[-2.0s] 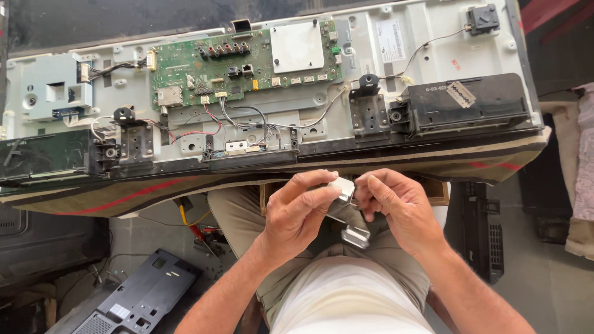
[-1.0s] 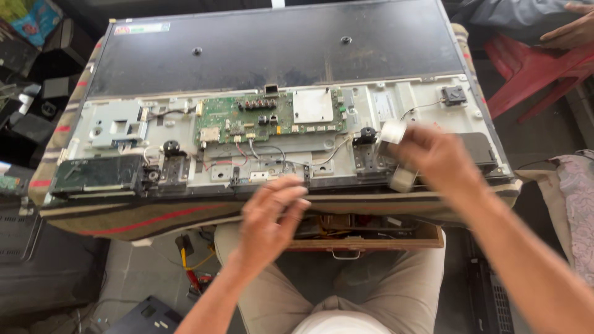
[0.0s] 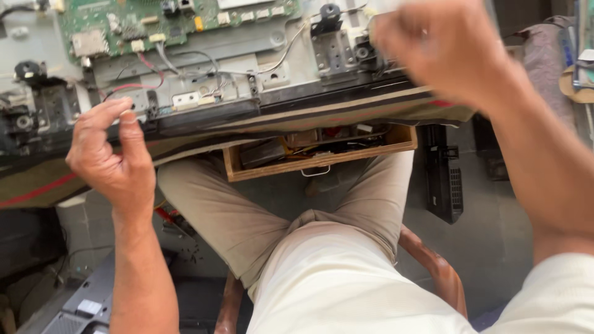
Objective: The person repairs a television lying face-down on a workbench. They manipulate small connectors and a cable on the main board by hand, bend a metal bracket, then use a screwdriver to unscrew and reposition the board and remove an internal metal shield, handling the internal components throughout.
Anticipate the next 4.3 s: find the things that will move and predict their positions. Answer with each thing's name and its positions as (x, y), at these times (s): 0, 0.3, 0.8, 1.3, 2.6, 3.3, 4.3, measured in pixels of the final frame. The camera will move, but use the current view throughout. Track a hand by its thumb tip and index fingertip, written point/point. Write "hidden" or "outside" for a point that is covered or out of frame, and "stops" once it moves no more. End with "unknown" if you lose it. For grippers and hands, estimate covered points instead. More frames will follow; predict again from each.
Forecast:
orange-handled screwdriver: (167, 215) (167, 215) (167, 215) (167, 215) (122, 198) (118, 207) outside
left hand: (128, 109)/(127, 107) (173, 137)/(173, 135) (242, 134)/(239, 134) (244, 166)/(234, 151) (90, 215)/(89, 219) (86, 235)/(90, 235) (256, 12)/(245, 15)

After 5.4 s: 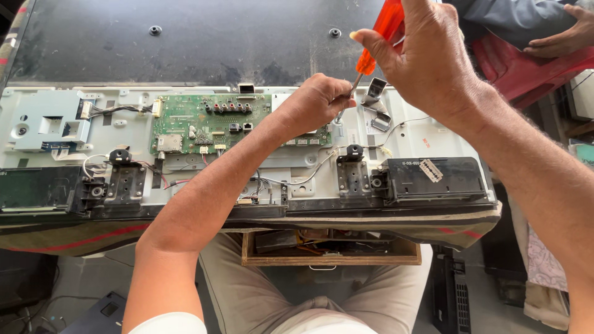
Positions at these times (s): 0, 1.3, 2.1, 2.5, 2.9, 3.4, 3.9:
orange-handled screwdriver: (368, 61) (366, 64) (361, 61) (360, 61) (356, 58) (355, 56) (353, 61)
left hand: (355, 103)/(341, 105) (353, 103)/(341, 107) (361, 92)/(349, 92) (356, 98)/(349, 100) (350, 98)/(347, 100) (350, 98)/(336, 101) (347, 103)/(341, 99)

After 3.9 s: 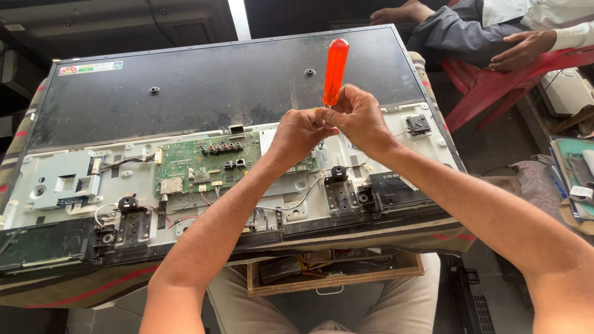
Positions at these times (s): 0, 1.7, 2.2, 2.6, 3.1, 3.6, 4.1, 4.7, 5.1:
orange-handled screwdriver: (331, 95) (405, 83) (279, 85) (137, 123) (195, 126) (282, 91) (311, 115) (314, 127) (311, 131)
green main board on metal plate: (236, 161) (236, 161) (236, 161) (236, 161) (236, 161) (236, 161) (236, 161) (231, 145) (230, 151)
left hand: (333, 131)/(327, 129) (366, 134)/(371, 132) (174, 144)/(175, 134) (163, 168)/(161, 163) (194, 196)/(190, 181) (175, 175)/(164, 152) (155, 137)/(159, 130) (170, 139)/(176, 136) (181, 149)/(173, 141)
right hand: (319, 110)/(326, 105) (413, 65)/(408, 78) (263, 98)/(268, 69) (117, 136)/(114, 100) (175, 102)/(182, 96) (267, 93)/(271, 56) (300, 146)/(300, 100) (310, 166)/(300, 112) (309, 173)/(299, 119)

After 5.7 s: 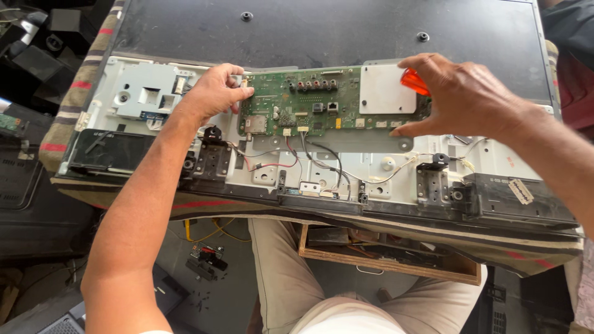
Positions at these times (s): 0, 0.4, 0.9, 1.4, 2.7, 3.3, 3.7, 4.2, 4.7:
orange-handled screwdriver: (418, 83) (422, 59) (416, 59) (406, 126) (409, 103) (408, 105) (408, 104) (409, 105) (371, 66)
green main board on metal plate: (331, 102) (339, 89) (333, 91) (323, 123) (338, 109) stops
left hand: (251, 91)/(244, 74) (250, 88)/(245, 76) (246, 88)/(245, 77) (247, 96)/(250, 84) (255, 79)/(254, 76) (254, 79)/(254, 75) (256, 80)/(253, 77) (255, 78)/(249, 70) (253, 76)/(245, 78)
right hand: (398, 138)/(407, 59) (408, 118)/(414, 37) (401, 117)/(409, 43) (384, 169)/(404, 112) (389, 140)/(399, 95) (386, 139)/(397, 89) (387, 139)/(400, 86) (387, 140)/(400, 91) (349, 96)/(362, 69)

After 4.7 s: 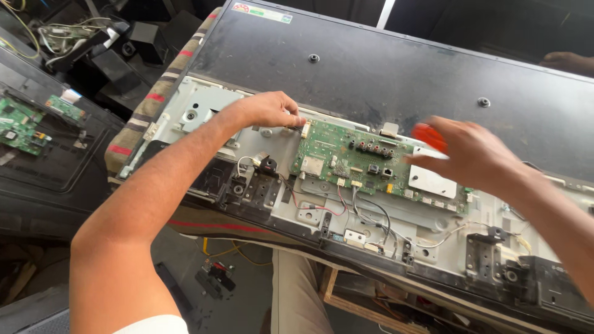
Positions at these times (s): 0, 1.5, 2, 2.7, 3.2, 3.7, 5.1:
orange-handled screwdriver: (433, 138) (359, 132) (355, 148) (355, 151) (357, 160) (360, 159) (365, 158)
green main board on metal plate: (381, 164) (369, 166) (373, 158) (376, 158) (374, 170) (381, 167) (389, 168)
left hand: (305, 124)/(295, 123) (304, 118)/(297, 133) (302, 118)/(295, 132) (299, 122)/(292, 135) stops
right hand: (405, 165)/(422, 137) (316, 156)/(339, 132) (305, 177)/(323, 119) (306, 177)/(323, 126) (303, 183)/(329, 142) (307, 185)/(331, 142) (310, 184)/(319, 132)

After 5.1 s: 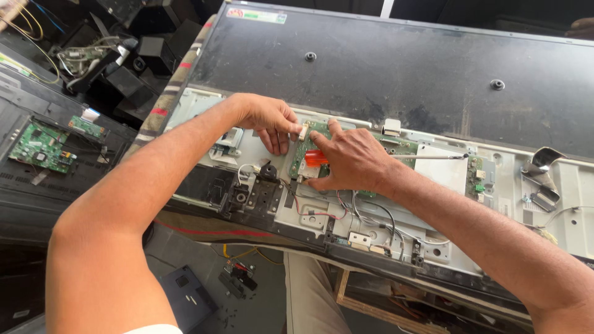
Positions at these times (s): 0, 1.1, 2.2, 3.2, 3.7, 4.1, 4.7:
orange-handled screwdriver: (367, 158) (376, 156) (374, 159) (472, 88) (550, 163) (549, 230) (552, 231)
green main board on metal plate: (394, 165) (398, 164) (399, 170) (359, 171) (385, 174) (390, 178) (394, 180)
left hand: (301, 128)/(293, 140) (306, 128)/(292, 138) (309, 135)/(298, 140) (286, 128)/(278, 145) (302, 132)/(295, 144) (309, 137)/(300, 138) (309, 149)/(302, 143)
right hand: (311, 189)/(318, 133) (319, 183)/(326, 130) (317, 191)/(311, 132) (456, 91)/(469, 86) (512, 125)/(537, 118) (512, 188)/(524, 190) (514, 183)/(517, 189)

